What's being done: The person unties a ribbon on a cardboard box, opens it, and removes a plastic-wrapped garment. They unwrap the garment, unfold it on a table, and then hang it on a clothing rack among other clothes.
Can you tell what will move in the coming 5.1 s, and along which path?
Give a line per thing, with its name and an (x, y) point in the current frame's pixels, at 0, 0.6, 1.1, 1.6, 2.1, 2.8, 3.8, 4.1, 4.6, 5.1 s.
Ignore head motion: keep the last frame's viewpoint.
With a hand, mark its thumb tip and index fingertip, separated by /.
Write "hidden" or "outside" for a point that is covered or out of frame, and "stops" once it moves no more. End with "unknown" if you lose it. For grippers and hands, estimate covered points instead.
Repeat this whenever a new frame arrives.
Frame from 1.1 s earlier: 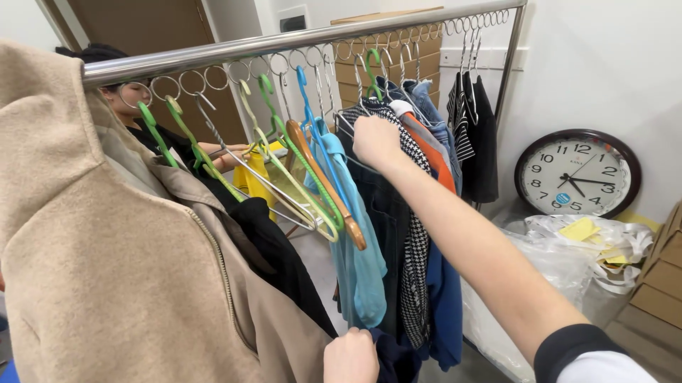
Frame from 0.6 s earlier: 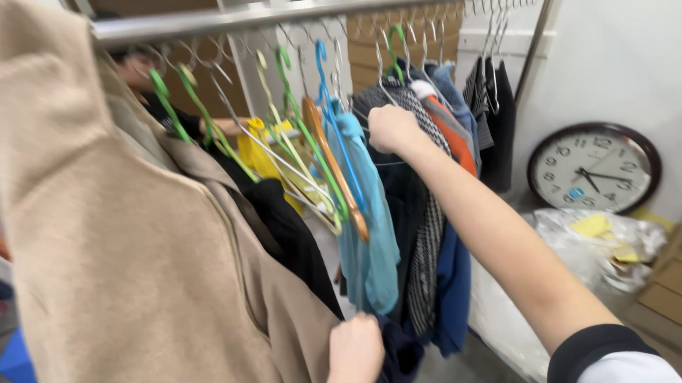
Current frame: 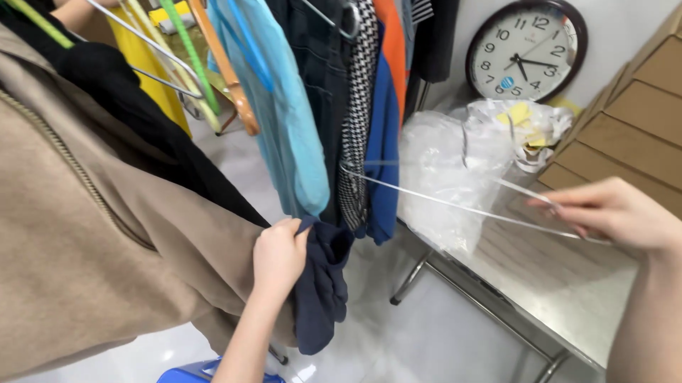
navy blue sweatshirt: (322, 282) (361, 301) (364, 307) (393, 293) (423, 295) (408, 308) (432, 283) (422, 298) (441, 295) (447, 265)
silver wire hanger: (469, 191) (483, 249) (502, 261) (436, 256) (434, 258) (431, 265) (416, 246) (412, 255) (445, 249) (415, 219)
left hand: (308, 226)/(300, 242) (345, 240)/(328, 255) (347, 243)/(333, 258) (393, 245)/(385, 257) (430, 243)/(417, 264) (416, 266)/(395, 272) (410, 257)/(392, 273) (408, 264)/(393, 277) (384, 291)/(370, 292) (416, 273)/(400, 304)
right hand: (555, 214)/(529, 204) (590, 278)/(558, 272) (618, 292)/(583, 284) (518, 273)/(498, 269) (490, 280)/(480, 272) (415, 265)/(419, 263) (445, 257)/(460, 274) (462, 251)/(465, 249) (502, 239)/(509, 249) (478, 255)/(475, 251)

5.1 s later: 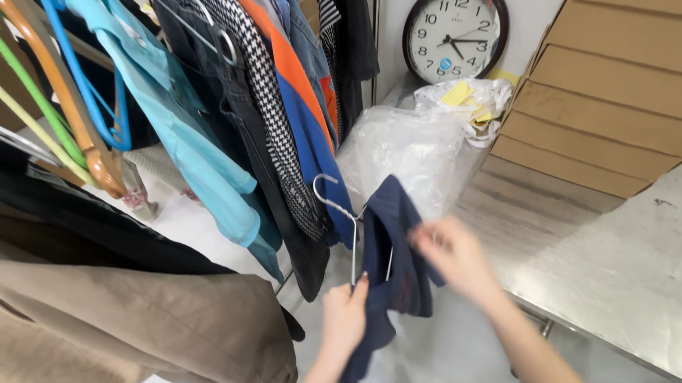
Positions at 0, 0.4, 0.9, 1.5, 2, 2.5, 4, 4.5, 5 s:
navy blue sweatshirt: (392, 261) (383, 278) (450, 317) (376, 304) (327, 251) (299, 240) (215, 151) (210, 127) (202, 124)
silver wire hanger: (354, 221) (361, 245) (405, 254) (360, 251) (246, 148) (266, 156) outside outside outside
light blue shirt: (192, 149) (192, 149) (192, 149) (179, 101) (171, 95) (182, 124) (165, 164) stops
left hand: (365, 275)/(354, 309) (408, 282)/(413, 297) (390, 280)/(398, 283) (238, 103)/(204, 91) (164, 107)/(131, 98) (169, 49)/(118, 67) (73, 83)/(101, 94) (85, 89)/(106, 97) (87, 87)/(108, 97)
right hand: (417, 245)/(415, 241) (422, 341)/(426, 331) (505, 314)/(499, 321) (497, 293)/(497, 302) (381, 219)/(407, 239) (414, 216)/(426, 233) (222, 27)/(255, 52) outside/(209, 4) outside/(184, 3)

